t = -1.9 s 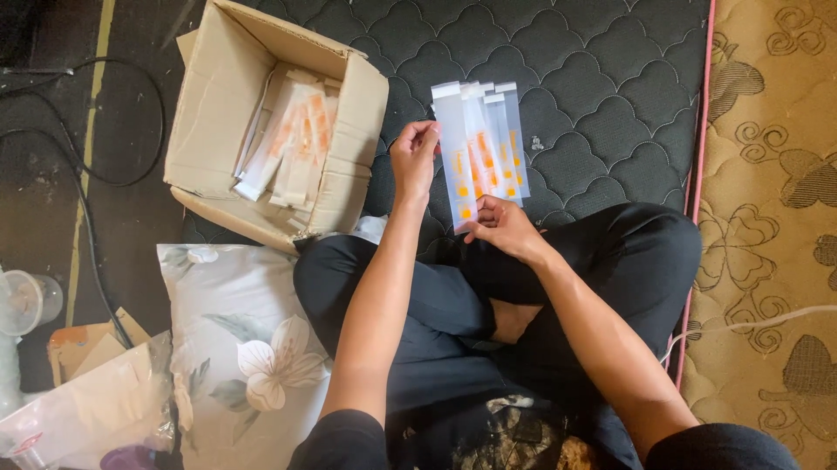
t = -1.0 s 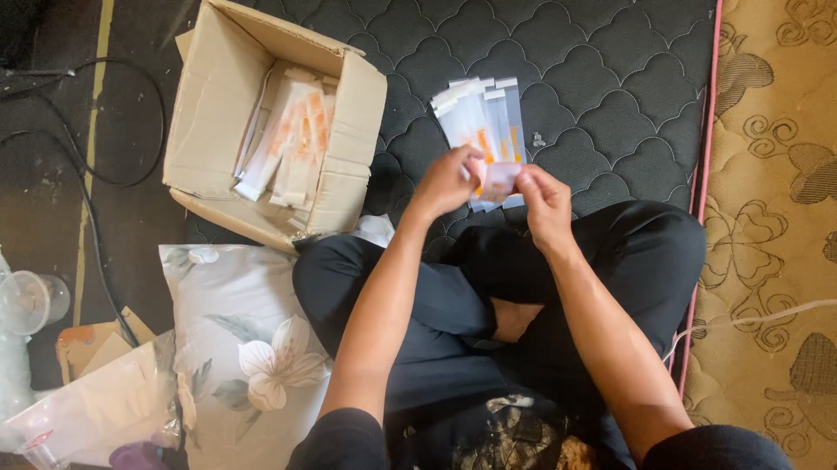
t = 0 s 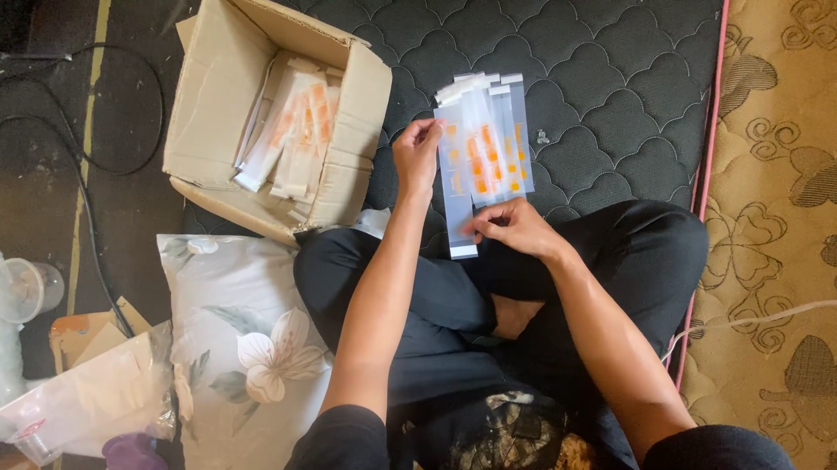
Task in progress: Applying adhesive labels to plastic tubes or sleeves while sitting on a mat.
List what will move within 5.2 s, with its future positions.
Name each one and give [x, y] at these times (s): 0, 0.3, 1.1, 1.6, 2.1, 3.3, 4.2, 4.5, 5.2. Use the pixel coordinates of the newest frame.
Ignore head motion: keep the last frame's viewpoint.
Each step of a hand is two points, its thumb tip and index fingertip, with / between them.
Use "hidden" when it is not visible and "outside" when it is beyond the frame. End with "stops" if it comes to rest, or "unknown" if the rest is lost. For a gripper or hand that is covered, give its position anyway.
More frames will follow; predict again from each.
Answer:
translucent plastic sleeve with orange print: [455, 183] [456, 184] [458, 176] [536, 129] [558, 164] [515, 147] [519, 147] [520, 147] [497, 189]
left hand: [443, 124]/[443, 122] [448, 125]/[446, 122] [431, 120]/[431, 115] [465, 141]/[460, 135] [491, 163]/[486, 157] [443, 156]/[442, 143] [439, 149]/[443, 144] [440, 150]/[444, 146] [490, 181]/[489, 177]
right hand: [473, 226]/[464, 231] [476, 230]/[466, 235] [484, 216]/[475, 220] [582, 155]/[555, 140] [540, 152]/[540, 156] [553, 148]/[553, 149] [556, 147]/[556, 148] [556, 147]/[557, 149] [497, 180]/[500, 173]

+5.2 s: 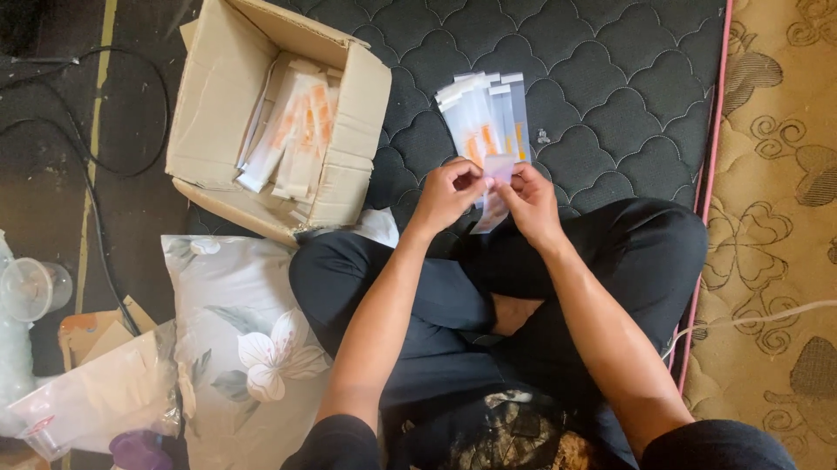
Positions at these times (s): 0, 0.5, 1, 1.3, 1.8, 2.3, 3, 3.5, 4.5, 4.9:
translucent plastic sleeve with orange print: [496, 191] [462, 185] [460, 186] [463, 187] [464, 187] [461, 188] [536, 172] [491, 147] stops
left hand: [489, 183]/[488, 178] [449, 148]/[448, 145] [446, 146]/[443, 142] [448, 147]/[445, 144] [450, 148]/[448, 144] [447, 149]/[445, 145] [500, 175]/[498, 177] [453, 156]/[445, 153] [438, 151]/[437, 148] [438, 151]/[438, 147]
right hand: [496, 181]/[499, 174] [459, 233]/[458, 229] [462, 253]/[459, 248] [462, 256]/[460, 251] [465, 257]/[461, 252] [464, 256]/[460, 250] [497, 176]/[500, 179] [560, 149]/[563, 147] stops

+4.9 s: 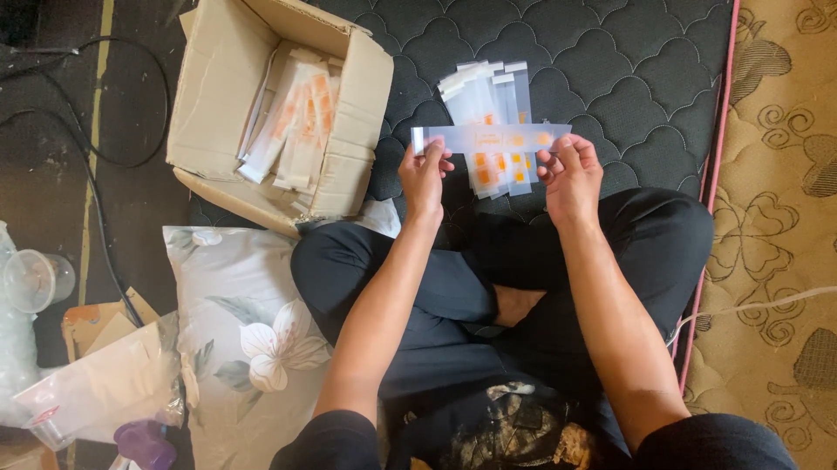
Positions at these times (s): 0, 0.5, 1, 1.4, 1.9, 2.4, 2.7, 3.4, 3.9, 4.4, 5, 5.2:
translucent plastic sleeve with orange print: [492, 138] [500, 141] [505, 174] [479, 184] [457, 184] [460, 187] [459, 189] [489, 192] [485, 168] [448, 174] stops
left hand: [440, 143]/[440, 139] [448, 151]/[448, 146] [496, 173]/[498, 161] [449, 142]/[449, 136] [435, 131]/[433, 128] [437, 133]/[435, 128] [435, 133]/[433, 127] [468, 174]/[468, 172] [469, 163]/[473, 154] [430, 134]/[430, 129] [433, 136]/[429, 130] [426, 134]/[426, 128]
right hand: [566, 141]/[566, 139] [563, 140]/[564, 136] [511, 163]/[514, 153] [477, 193]/[474, 185] [464, 226]/[462, 226] [467, 228]/[466, 229] [466, 233]/[467, 233] [492, 196]/[490, 189] [509, 165]/[479, 168] [472, 217]/[461, 237] [468, 227]/[459, 250] [470, 227]/[459, 243]

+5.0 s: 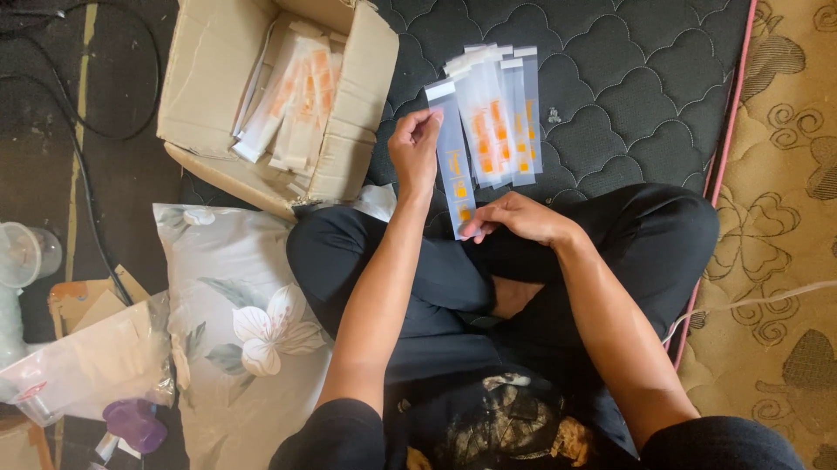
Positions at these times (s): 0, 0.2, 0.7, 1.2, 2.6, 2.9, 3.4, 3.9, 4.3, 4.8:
translucent plastic sleeve with orange print: [452, 159] [449, 154] [484, 129] [486, 131] hidden hidden hidden hidden hidden hidden
translucent plastic sleeve with orange print: hidden hidden hidden hidden [339, 120] [323, 109] [300, 56] [485, 141] [508, 127] [508, 117]
left hand: [439, 118]/[435, 111] [432, 115]/[432, 109] [464, 84]/[473, 84] [482, 91]/[473, 76] [312, 116]/[315, 106] [322, 117]/[316, 116] [265, 68]/[266, 69] [456, 127]/[461, 121] [436, 122]/[443, 118] [429, 117]/[437, 110]
right hand: [472, 214]/[461, 237] [473, 214]/[461, 229] [495, 179]/[493, 181] [495, 180]/[510, 170] [352, 96]/[347, 96] [339, 93]/[337, 77] [331, 55]/[337, 44] [502, 154]/[500, 146] [566, 129]/[568, 119] [581, 110]/[582, 105]

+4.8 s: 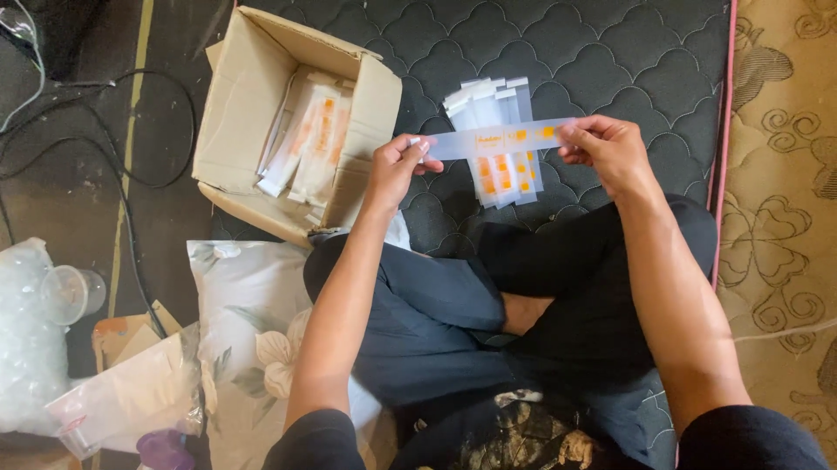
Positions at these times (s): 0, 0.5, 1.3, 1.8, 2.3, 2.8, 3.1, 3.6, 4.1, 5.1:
translucent plastic sleeve with orange print: [497, 140] [495, 141] [517, 167] [483, 174] [476, 175] [477, 176] [477, 177] [476, 137] [560, 177] [518, 152]
left hand: [425, 144]/[432, 138] [427, 146]/[432, 147] [517, 151]/[517, 144] [472, 105]/[473, 109] [467, 110]/[467, 114] [467, 112]/[468, 116] [468, 113]/[469, 116] [420, 94]/[421, 87] [501, 179]/[506, 174] [443, 162]/[444, 154]
right hand: [564, 128]/[565, 124] [567, 131]/[567, 130] [519, 163]/[524, 146] [482, 221]/[482, 206] [475, 227]/[470, 220] [476, 230]/[469, 221] [476, 230]/[469, 223] [512, 183]/[518, 182] [514, 177]/[514, 175] [560, 147]/[562, 149]

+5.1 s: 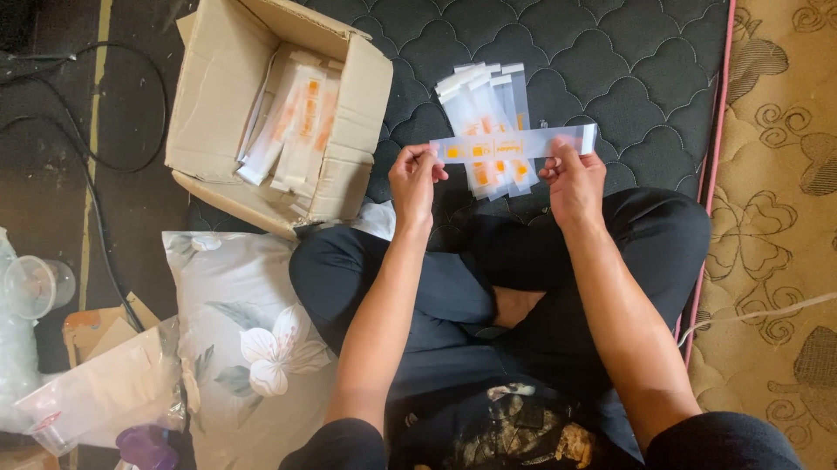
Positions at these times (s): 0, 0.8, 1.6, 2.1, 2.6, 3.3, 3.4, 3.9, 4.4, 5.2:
translucent plastic sleeve with orange print: [513, 145] [515, 145] [491, 183] [474, 158] [459, 147] [456, 155] [454, 154] [512, 170] [491, 196] [452, 171]
left hand: [435, 154]/[436, 146] [436, 153]/[436, 145] [478, 176]/[481, 166] [453, 101]/[455, 108] [439, 97]/[442, 99] [437, 99]/[438, 101] [436, 99]/[436, 99] [485, 186]/[475, 185] [494, 151]/[491, 142] [435, 103]/[438, 110]
right hand: [556, 141]/[558, 143] [557, 142]/[560, 145] [488, 185]/[493, 169] [478, 199]/[486, 186] [466, 221]/[476, 212] [465, 230]/[473, 226] [464, 230]/[469, 224] [531, 161]/[533, 163] [498, 178]/[501, 156] [465, 231]/[458, 229]

